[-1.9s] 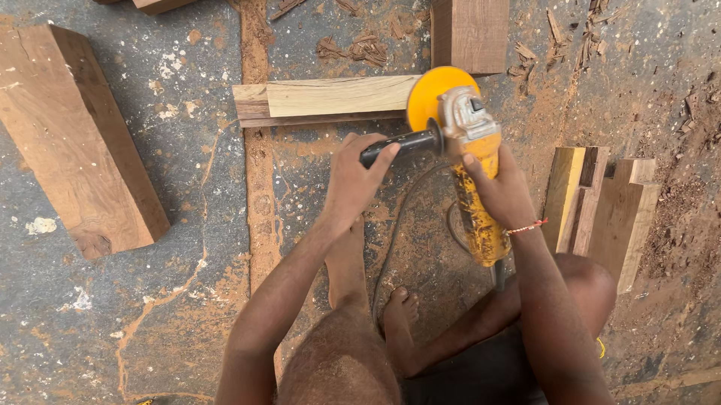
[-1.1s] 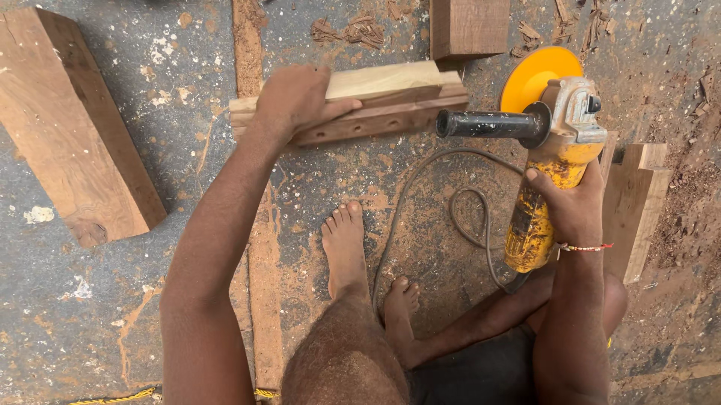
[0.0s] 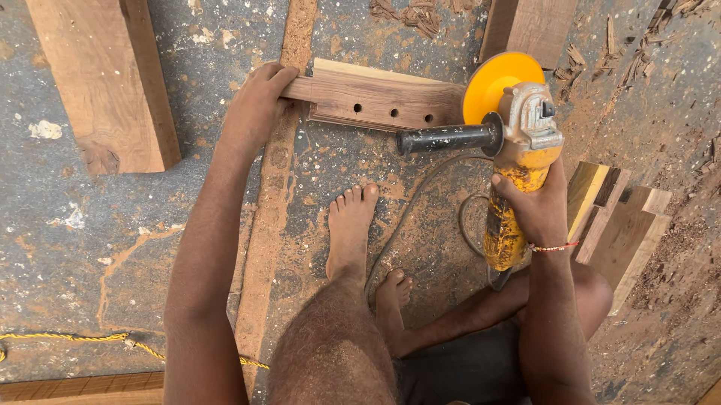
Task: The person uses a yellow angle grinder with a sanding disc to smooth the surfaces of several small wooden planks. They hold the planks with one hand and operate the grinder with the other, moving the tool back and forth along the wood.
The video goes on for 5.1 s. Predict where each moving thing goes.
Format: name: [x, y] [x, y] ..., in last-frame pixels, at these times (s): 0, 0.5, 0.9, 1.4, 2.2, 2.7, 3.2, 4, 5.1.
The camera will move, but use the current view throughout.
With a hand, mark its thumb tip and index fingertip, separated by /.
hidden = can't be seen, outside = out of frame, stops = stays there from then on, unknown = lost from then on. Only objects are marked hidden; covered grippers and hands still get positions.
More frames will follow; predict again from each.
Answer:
yellow angle grinder: [519, 155] [401, 165] [354, 152] [346, 155] [355, 149] [433, 172] [496, 186] [357, 152] [506, 178]
left hand: [287, 102]/[293, 67] [311, 190]/[303, 169] [277, 184]/[272, 176] [278, 189]/[270, 181] [286, 178]/[275, 177] [366, 187]/[346, 186] [432, 183]/[405, 183] [287, 183]/[276, 184] [446, 174]/[420, 170]
right hand: [496, 177]/[525, 143] [389, 195]/[416, 148] [348, 183]/[372, 135] [335, 187]/[359, 135] [342, 180]/[372, 125] [418, 200]/[448, 160] [473, 205]/[505, 177] [350, 184]/[376, 129] [480, 198]/[514, 171]

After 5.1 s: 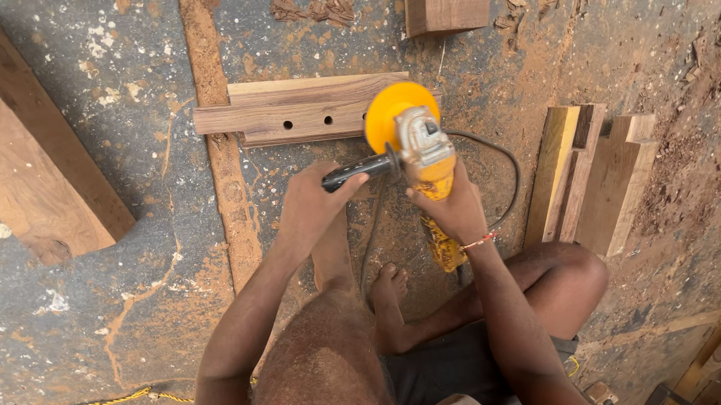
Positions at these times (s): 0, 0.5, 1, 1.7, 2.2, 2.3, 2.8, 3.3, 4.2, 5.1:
yellow angle grinder: [429, 166] [413, 168] [430, 165] [436, 166] [380, 173] [367, 175] [307, 181] [168, 214] [295, 187] [389, 185]
left hand: [361, 186]/[343, 184] [340, 184]/[316, 177] [358, 176]/[332, 170] [370, 172]/[344, 169] [310, 195]/[290, 197] [297, 201]/[278, 204] [240, 219]/[232, 226] [118, 275]/[114, 273] [234, 234]/[229, 231] [319, 214]/[307, 224]
right hand: [410, 194]/[442, 152] [395, 194]/[424, 149] [410, 188]/[441, 145] [417, 189]/[453, 147] [369, 202]/[397, 149] [357, 205]/[383, 150] [299, 213]/[315, 151] [157, 254]/[175, 183] [285, 213]/[310, 161] [385, 200]/[403, 176]

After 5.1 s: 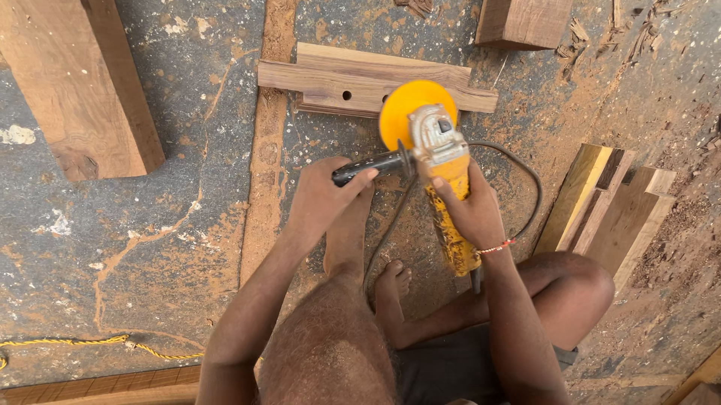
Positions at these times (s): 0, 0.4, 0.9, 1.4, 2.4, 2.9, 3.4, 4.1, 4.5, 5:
yellow angle grinder: [445, 166] [507, 185] [403, 160] [443, 143] [595, 195] [544, 82] [531, 75] [465, 63] [385, 47] [314, 39]
left hand: [373, 176]/[353, 185] [452, 173]/[425, 164] [330, 173]/[311, 168] [251, 105]/[233, 91] unknown
right hand: [436, 181]/[452, 165] [483, 201]/[508, 183] [384, 194]/[424, 139] [424, 175]/[462, 122] [564, 206]/[598, 191] [512, 108]/[547, 74] [501, 104]/[533, 72] [444, 96]/[478, 53] [375, 86]/[401, 36] [309, 80]/[327, 12]

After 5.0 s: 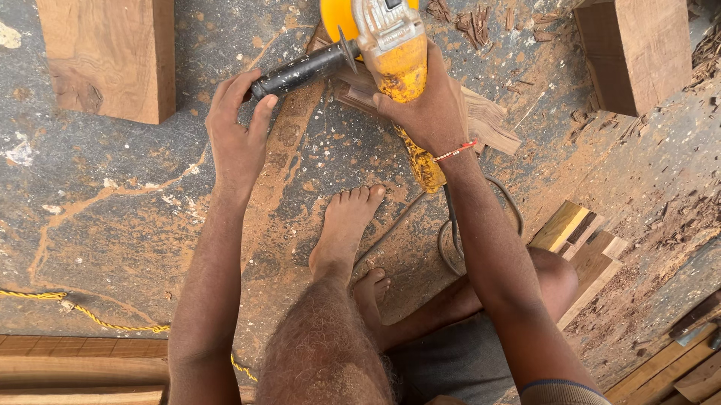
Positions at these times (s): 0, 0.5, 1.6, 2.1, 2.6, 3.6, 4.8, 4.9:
yellow angle grinder: [398, 62] [462, 98] [640, 206] [671, 215] [649, 211] [569, 192] [445, 187] [446, 187]
tenoned wooden plank with three holes: [417, 99] [417, 99] [434, 100] outside outside hidden hidden hidden
long notched wooden piece with yellow edge: [566, 230] [566, 230] [566, 230] [566, 230] [566, 230] [591, 285] [466, 78] [457, 75]
left hand: [273, 96]/[258, 73] [343, 120]/[332, 93] [465, 143]/[498, 99] outside outside [542, 189]/[535, 178] [394, 193]/[387, 179] [394, 192]/[384, 180]
right hand: [377, 99]/[416, 40] [437, 127]/[476, 82] [609, 218]/[645, 204] [637, 224]/[672, 215] [618, 221]/[651, 209] [633, 270]/[661, 265] [556, 149]/[585, 99] [549, 194]/[547, 150]

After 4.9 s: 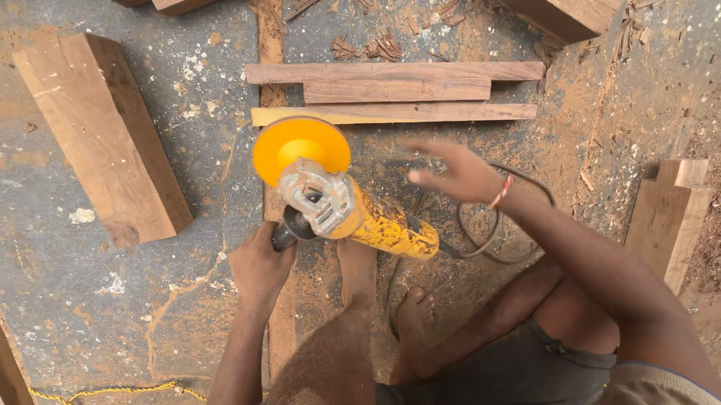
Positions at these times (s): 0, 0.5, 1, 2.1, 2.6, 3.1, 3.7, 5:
yellow angle grinder: [340, 209] [318, 197] [280, 192] [303, 191] [384, 187] [484, 185] [593, 212] [348, 152]
left hand: [291, 234]/[278, 229] [268, 239]/[257, 230] [233, 235]/[225, 224] [257, 232]/[251, 219] [331, 210]/[319, 192] [425, 192]/[421, 178] [534, 182]/[538, 180] [299, 178]/[288, 165]
right hand: [407, 181]/[401, 142] [310, 211]/[331, 188] [268, 202]/[297, 190] [300, 200]/[326, 186] [384, 191]/[394, 180] [493, 188]/[491, 180] [607, 213]/[582, 208] [345, 158]/[364, 144]

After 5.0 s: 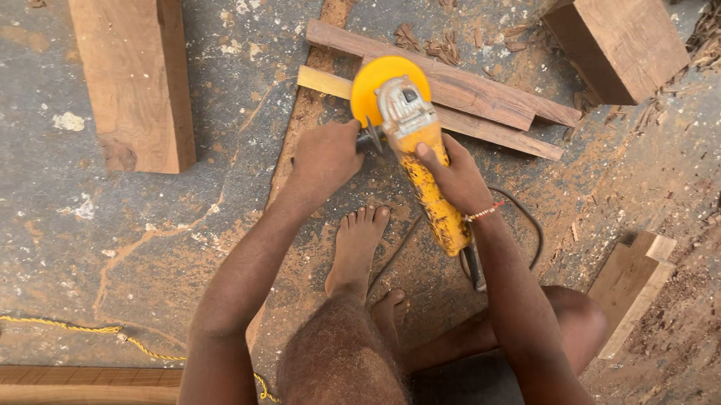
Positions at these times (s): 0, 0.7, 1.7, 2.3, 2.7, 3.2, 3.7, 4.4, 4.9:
yellow angle grinder: [416, 143] [452, 148] [446, 154] [519, 176] [527, 176] [540, 180] [473, 161] [337, 140] [465, 162]
left hand: [358, 154]/[350, 138] [394, 156]/[389, 139] [390, 151]/[385, 137] [468, 158]/[466, 141] [485, 156]/[484, 139] [490, 155]/[492, 138] [420, 149]/[415, 131] [287, 155]/[270, 141] [407, 161]/[400, 143]
right hand: [419, 147]/[427, 140] [460, 153]/[459, 149] [458, 163]/[450, 160] [534, 181]/[515, 176] [550, 184]/[526, 178] [563, 186]/[533, 182] [496, 169]/[477, 164] [344, 172]/[363, 136] [463, 176]/[472, 159]

